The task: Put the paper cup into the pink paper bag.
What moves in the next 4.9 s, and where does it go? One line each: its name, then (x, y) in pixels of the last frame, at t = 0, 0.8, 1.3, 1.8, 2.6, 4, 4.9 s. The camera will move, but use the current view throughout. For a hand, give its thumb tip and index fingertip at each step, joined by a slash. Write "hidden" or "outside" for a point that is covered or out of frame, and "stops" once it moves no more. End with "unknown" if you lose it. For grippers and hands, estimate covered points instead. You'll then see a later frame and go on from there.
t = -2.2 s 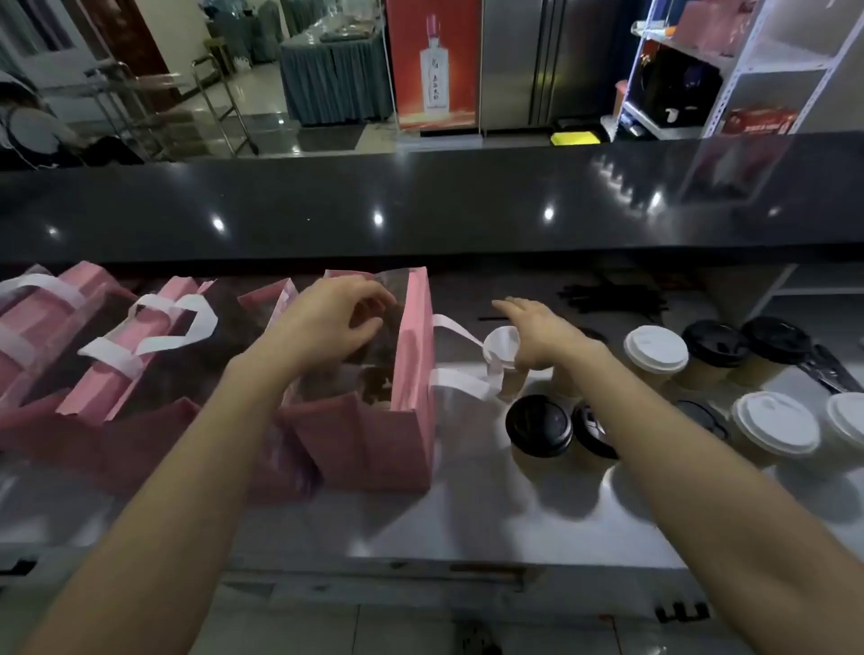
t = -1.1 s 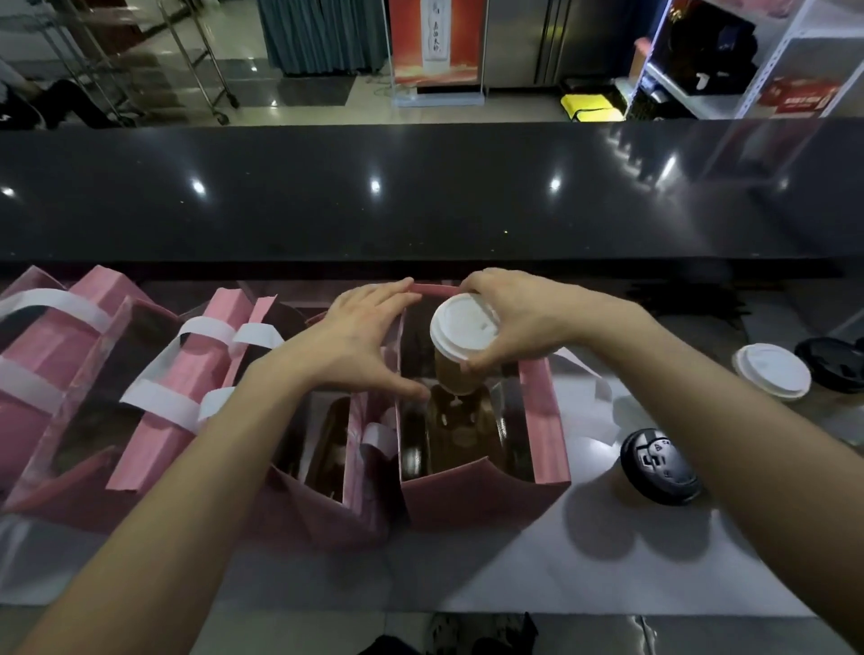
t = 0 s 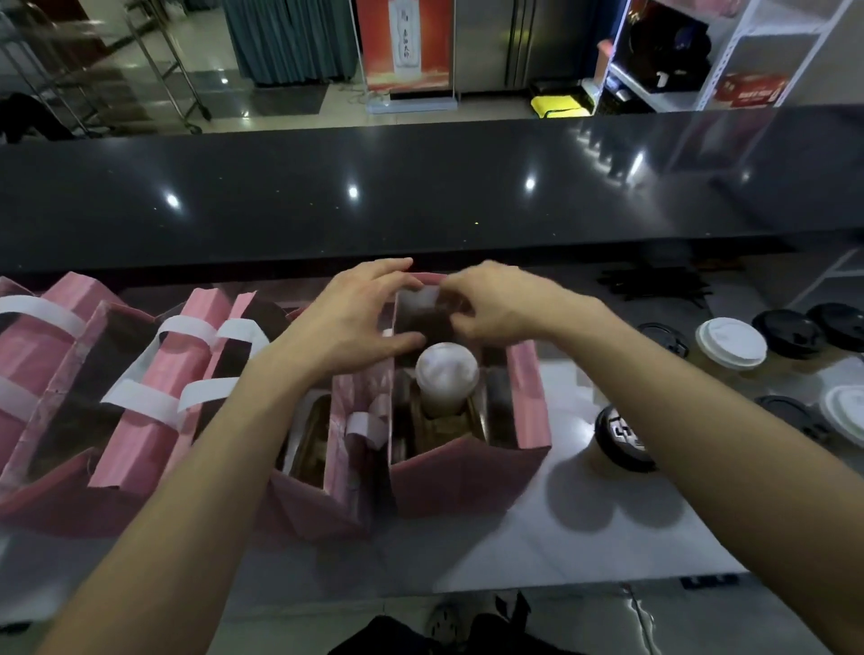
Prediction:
pink paper bag with white handles: (466, 412) (466, 412) (466, 412) (466, 412) (466, 412) (492, 377) (504, 381)
paper cup with black lid: (621, 444) (620, 434) (566, 265) (442, 344) (452, 440) (551, 371) (551, 371)
left hand: (428, 340)/(427, 278) (568, 355)/(559, 315) (473, 337)/(463, 291) (451, 432)/(395, 345) (449, 475)/(394, 327) (400, 382)/(443, 351) (479, 295)/(483, 277)
right hand: (455, 318)/(449, 313) (634, 465)/(629, 412) (573, 268)/(571, 203) (445, 369)/(422, 293) (472, 452)/(422, 397) (547, 299)/(535, 249) (547, 281)/(543, 279)

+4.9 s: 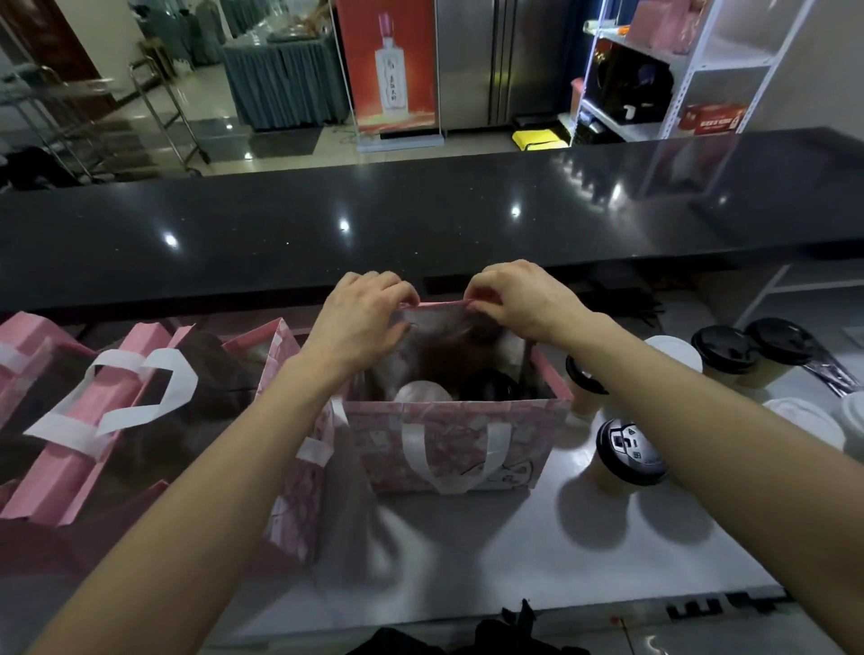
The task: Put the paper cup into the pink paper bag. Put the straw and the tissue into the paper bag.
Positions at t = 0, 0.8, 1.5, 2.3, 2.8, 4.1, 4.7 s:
pink paper bag with white handles: (456, 405) (432, 418) (432, 418) (432, 418) (432, 418) hidden hidden
wrapped black straw: hidden hidden (855, 377) outside (847, 317) (856, 318) (849, 323)
wrapped black straw: hidden hidden hidden hidden (851, 384) (862, 319) (854, 322)
left hand: (409, 321)/(412, 304) (574, 325)/(575, 301) (812, 345)/(798, 324) outside (841, 317)/(847, 319) (858, 326)/(859, 331) outside/(852, 339)
right hand: (471, 305)/(470, 304) (644, 344)/(640, 320) outside outside (863, 393)/outside outside outside

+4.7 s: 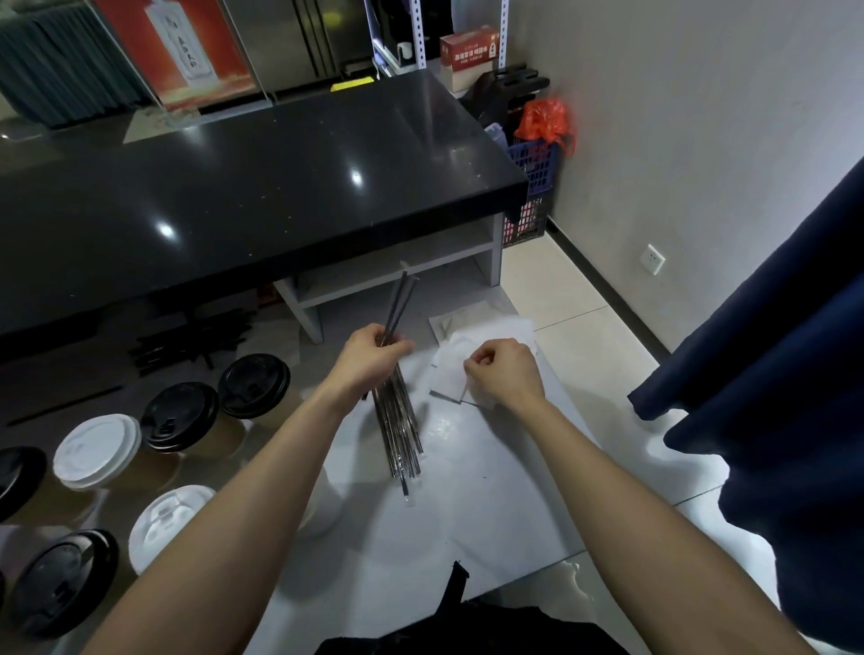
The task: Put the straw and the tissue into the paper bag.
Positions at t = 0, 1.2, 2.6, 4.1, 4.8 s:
wrapped black straw: (389, 327) (368, 322) (362, 317) outside outside
wrapped black straw: (396, 324) (372, 322) (366, 317) outside outside
white tissue: (483, 362) (394, 350) (392, 347) outside outside
white tissue: hidden (471, 360) (447, 331) (1, 396) outside
left hand: (409, 339)/(402, 342) (394, 348)/(384, 346) (392, 340)/(382, 340) outside outside
right hand: (474, 364)/(472, 370) (473, 348)/(482, 338) (466, 326)/(472, 323) outside outside

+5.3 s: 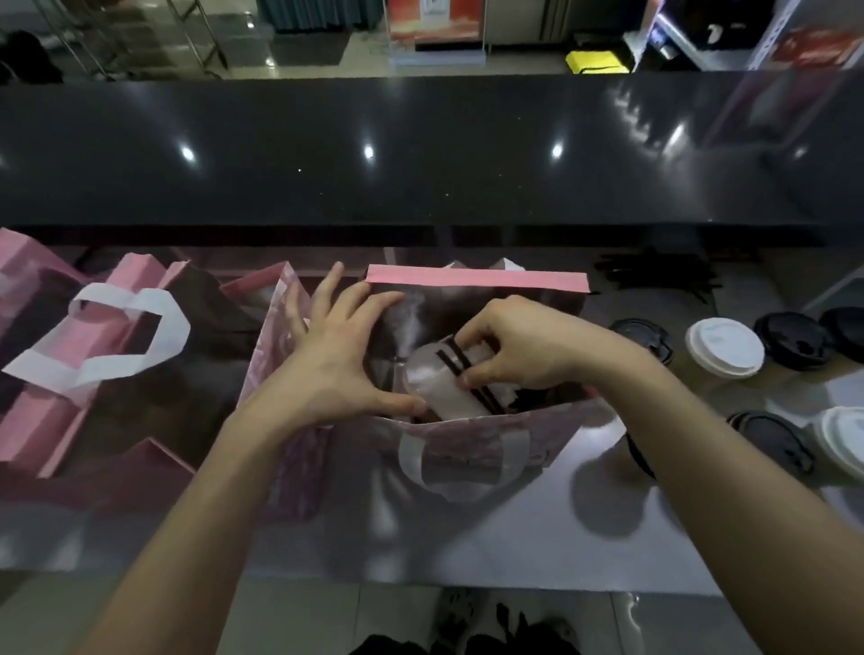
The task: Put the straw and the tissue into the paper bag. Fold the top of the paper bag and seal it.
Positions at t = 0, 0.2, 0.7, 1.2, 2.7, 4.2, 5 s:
pink paper bag with white handles: (475, 392) (475, 392) (475, 392) (471, 381) (484, 379) (483, 357) (480, 363)
wrapped black straw: (464, 375) (450, 408) hidden hidden hidden hidden hidden
left hand: (424, 411)/(405, 295) (428, 397)/(409, 293) (396, 370)/(365, 306) (400, 395)/(405, 333) (403, 318)/(405, 324) (407, 308)/(419, 295) (399, 341)/(407, 319)
right hand: (459, 379)/(473, 373) (458, 413)/(448, 394) (583, 354)/(602, 318) (557, 399)/(551, 339) (561, 351)/(595, 320) (577, 346)/(571, 316) (559, 374)/(555, 351)

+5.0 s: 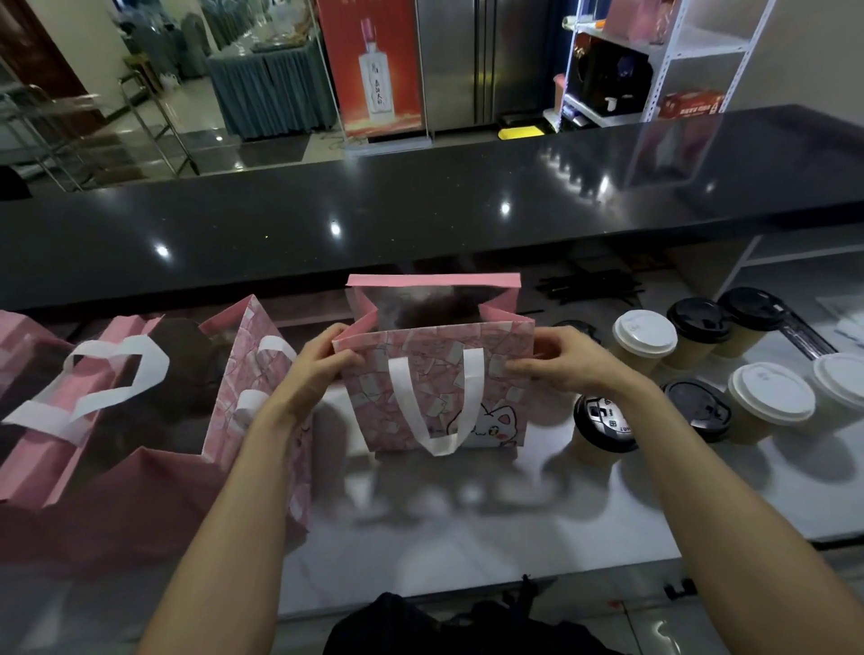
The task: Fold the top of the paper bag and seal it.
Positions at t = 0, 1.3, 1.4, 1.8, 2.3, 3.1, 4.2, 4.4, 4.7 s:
left hand: (362, 360)/(370, 344) (371, 338)/(346, 323) (371, 336)/(345, 317) (370, 326)/(352, 311) (366, 335)/(340, 319) (363, 335)/(354, 325) (437, 337)/(437, 322) (438, 335)/(429, 332) (413, 346)/(412, 334)
right hand: (503, 367)/(500, 351) (511, 333)/(512, 311) (513, 331)/(522, 305) (510, 314)/(520, 295) (511, 312)/(512, 301) (518, 321)/(509, 303) (451, 336)/(459, 323) (448, 335)/(462, 333) (488, 338)/(491, 333)

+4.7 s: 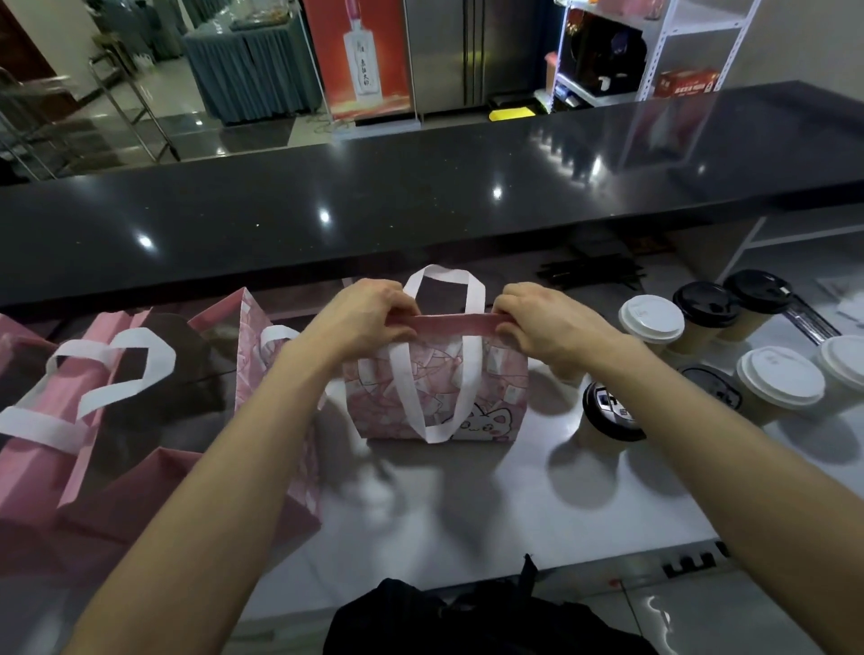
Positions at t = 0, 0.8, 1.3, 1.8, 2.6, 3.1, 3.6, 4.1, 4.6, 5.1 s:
pink paper bag with white handles: (436, 375) (450, 384) (447, 386) (452, 396) (449, 392) (460, 385) (453, 386) (479, 355) (729, 157) outside
left hand: (416, 337)/(415, 325) (368, 327)/(380, 321) (360, 305)/(362, 305) (436, 346)/(430, 336) (432, 414)/(400, 423) (401, 441)/(396, 447) (450, 510)/(400, 396) (469, 484)/(411, 355) (694, 300)/(647, 157) (840, 158)/(788, 71)
right hand: (494, 328)/(496, 322) (511, 331)/(531, 329) (519, 336)/(542, 343) (450, 345)/(477, 341) (526, 422)/(524, 411) (528, 414)/(538, 420) (482, 494)/(506, 376) (507, 485)/(531, 351) (726, 300)/(808, 140) outside

